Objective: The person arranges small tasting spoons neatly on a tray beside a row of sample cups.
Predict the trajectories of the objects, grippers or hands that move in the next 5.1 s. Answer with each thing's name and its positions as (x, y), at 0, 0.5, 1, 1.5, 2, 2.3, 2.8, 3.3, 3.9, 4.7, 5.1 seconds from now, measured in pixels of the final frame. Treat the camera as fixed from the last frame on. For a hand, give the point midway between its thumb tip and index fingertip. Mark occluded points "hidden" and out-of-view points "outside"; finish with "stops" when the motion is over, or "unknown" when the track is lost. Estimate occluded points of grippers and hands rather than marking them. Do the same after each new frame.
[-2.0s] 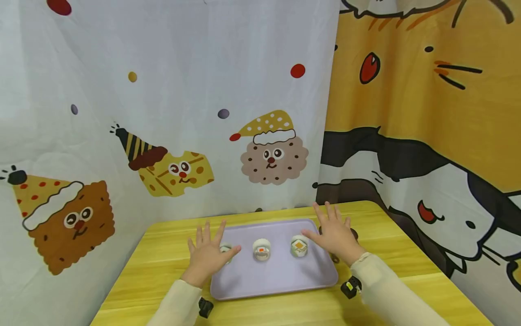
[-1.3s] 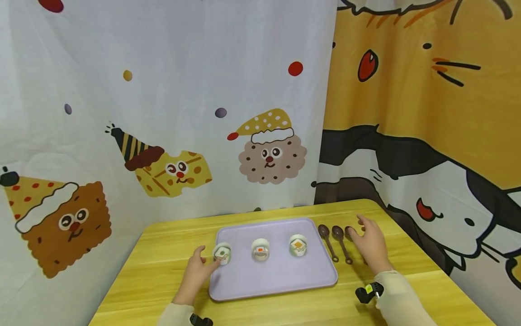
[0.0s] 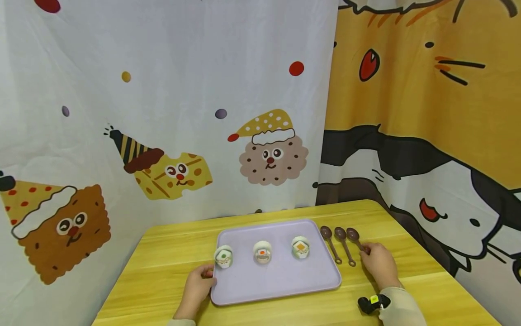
small brown spoon: (357, 243) (358, 242) (359, 239) (359, 236) (350, 236) (341, 234) (326, 235) (318, 240) (316, 245) stops
right hand: (366, 252) (366, 252) (366, 249) (364, 246) (354, 245) (344, 244) (329, 244) (321, 248) (320, 254) stops

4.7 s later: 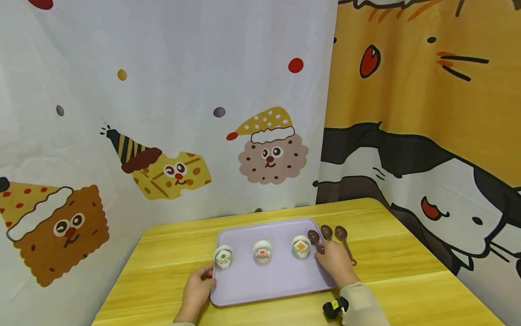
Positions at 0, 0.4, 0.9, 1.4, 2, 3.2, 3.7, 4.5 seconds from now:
small brown spoon: (346, 244) (346, 244) (346, 244) (346, 244) (346, 242) (347, 238) (348, 233) (344, 232)
right hand: (320, 253) (320, 255) (327, 244) (345, 241) (349, 245) (349, 244) (350, 239) (345, 238)

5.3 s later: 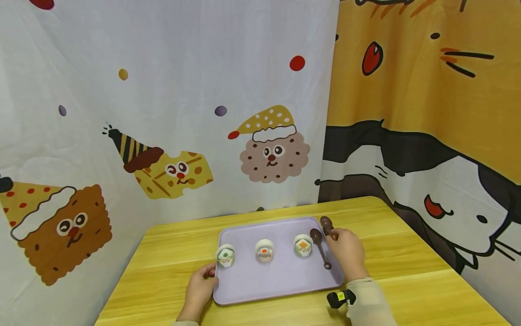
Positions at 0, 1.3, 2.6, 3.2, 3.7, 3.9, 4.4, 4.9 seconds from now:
small brown spoon: (331, 232) (306, 234) (288, 244) (286, 250) (285, 253) (285, 252) (281, 252) (280, 252)
right hand: (332, 237) (308, 243) (290, 250) (286, 258) (286, 260) (285, 260) stops

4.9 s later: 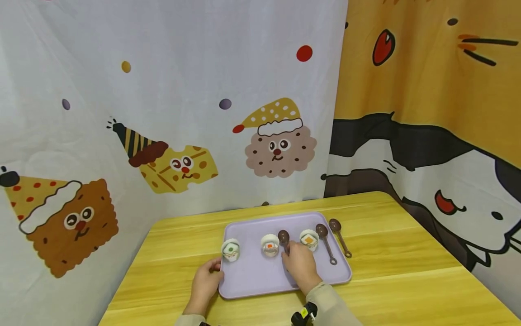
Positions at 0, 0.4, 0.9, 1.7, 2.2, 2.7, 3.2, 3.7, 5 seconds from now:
right hand: (287, 255) (287, 256) (287, 255) (321, 229) (341, 230) (344, 236) (345, 242) (345, 240) (341, 234)

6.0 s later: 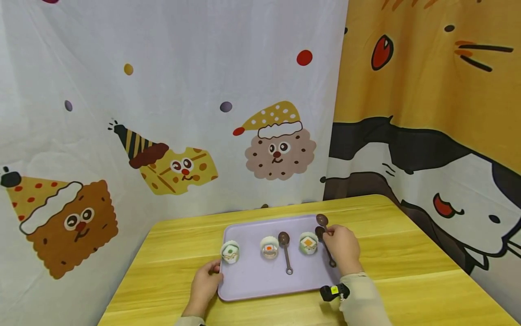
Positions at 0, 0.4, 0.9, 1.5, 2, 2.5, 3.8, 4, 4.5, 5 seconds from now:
small brown spoon: (327, 230) (321, 230) (313, 231) (305, 232) (297, 234) (284, 234) (265, 237) (262, 238) (254, 241) (250, 245)
right hand: (329, 236) (322, 235) (315, 236) (306, 238) (298, 238) (284, 239) (265, 243) (262, 244) (255, 248) (250, 253)

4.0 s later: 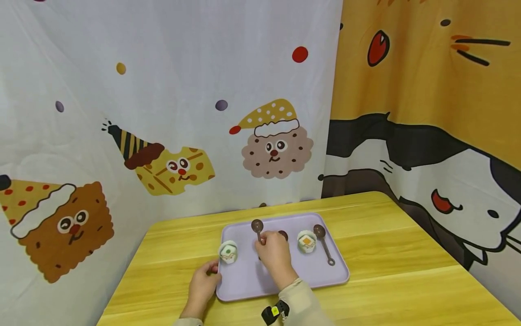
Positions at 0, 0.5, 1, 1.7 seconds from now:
small brown spoon: (260, 237) (252, 240) (248, 245) (244, 255)
right hand: (260, 244) (253, 248) (248, 253) (245, 264)

